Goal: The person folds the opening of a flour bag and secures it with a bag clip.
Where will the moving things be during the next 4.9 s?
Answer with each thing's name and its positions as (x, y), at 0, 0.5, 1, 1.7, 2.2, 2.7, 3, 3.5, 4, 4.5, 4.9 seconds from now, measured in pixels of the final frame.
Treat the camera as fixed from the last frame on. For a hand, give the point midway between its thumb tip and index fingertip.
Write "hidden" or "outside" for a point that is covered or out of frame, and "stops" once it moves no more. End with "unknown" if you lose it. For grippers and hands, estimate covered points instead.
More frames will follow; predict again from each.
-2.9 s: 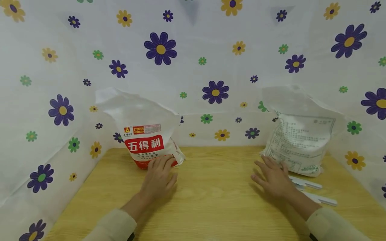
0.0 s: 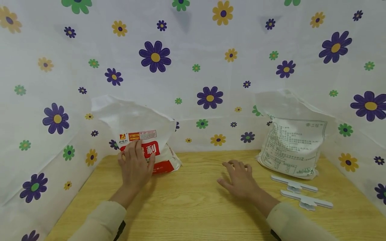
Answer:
white flour bag with red label: (139, 140) (140, 141) (140, 140) (139, 140) (140, 142) (141, 143) (142, 143) (144, 144) (146, 145) (147, 146) (149, 147)
left hand: (145, 145) (154, 148) (157, 147) (157, 148) (157, 151) (159, 152) (160, 153) (162, 154) (164, 155) (165, 156) (168, 157)
right hand: (213, 168) (210, 168) (209, 169) (208, 168) (207, 169) (204, 169) stops

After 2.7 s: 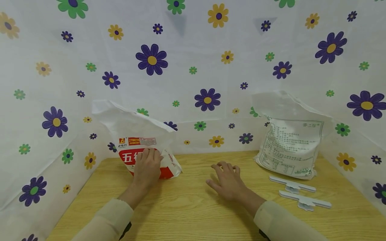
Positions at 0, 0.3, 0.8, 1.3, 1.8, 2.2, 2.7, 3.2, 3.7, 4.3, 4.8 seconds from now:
white flour bag with red label: (139, 145) (140, 145) (142, 146) (144, 147) (145, 148) (147, 149) (149, 150) (152, 151) (155, 153) (158, 155) (157, 155)
left hand: (157, 154) (158, 155) (160, 156) (162, 157) (164, 158) (166, 159) (168, 160) (171, 162) (173, 163) (177, 167) (172, 170)
right hand: (202, 170) (202, 170) (202, 170) (203, 170) (202, 171) (200, 171) (197, 172) (195, 172) (192, 173) (192, 174) (193, 177)

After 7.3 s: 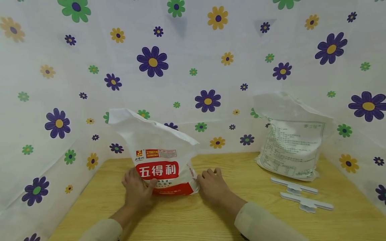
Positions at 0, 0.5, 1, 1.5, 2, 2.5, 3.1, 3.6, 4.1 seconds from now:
white flour bag with red label: (158, 156) (159, 156) (166, 156) (171, 156) (173, 156) (178, 156) (183, 156) (187, 155) (191, 154)
left hand: (149, 168) (149, 166) (155, 166) (159, 167) (162, 167) (166, 167) (170, 167) (174, 166) (178, 166)
right hand: (194, 179) (194, 178) (199, 178) (203, 178) (206, 179) (209, 179) (213, 179) (216, 179) (220, 180)

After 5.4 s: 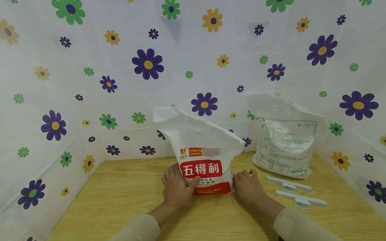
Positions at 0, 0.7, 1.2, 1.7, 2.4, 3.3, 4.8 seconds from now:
left hand: (185, 165) (189, 167) (190, 167) (188, 167) (180, 152) (162, 124) (199, 121)
right hand: (226, 179) (230, 178) (230, 178) (231, 179) (246, 163) (243, 136) (226, 140)

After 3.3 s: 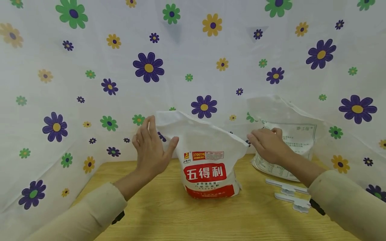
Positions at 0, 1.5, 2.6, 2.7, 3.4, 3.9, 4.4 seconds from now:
left hand: (162, 126) (199, 124) (194, 127) stops
right hand: (242, 138) (225, 143) (251, 151) (254, 152) (267, 165) (272, 176) (273, 185)

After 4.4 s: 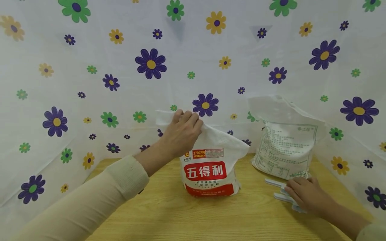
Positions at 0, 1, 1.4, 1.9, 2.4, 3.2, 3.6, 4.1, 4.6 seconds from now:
white and blue bag clip: (296, 203) (295, 202) (301, 205) (300, 204) (300, 203) (293, 190) (287, 181) (284, 170) (279, 160)
left hand: (194, 127) (199, 126) (200, 133) (199, 133) (200, 133) (205, 131) (209, 131) stops
right hand: (273, 185) (280, 198) (281, 194) (281, 195) (281, 193) (279, 184) (275, 175) (274, 166) (272, 158)

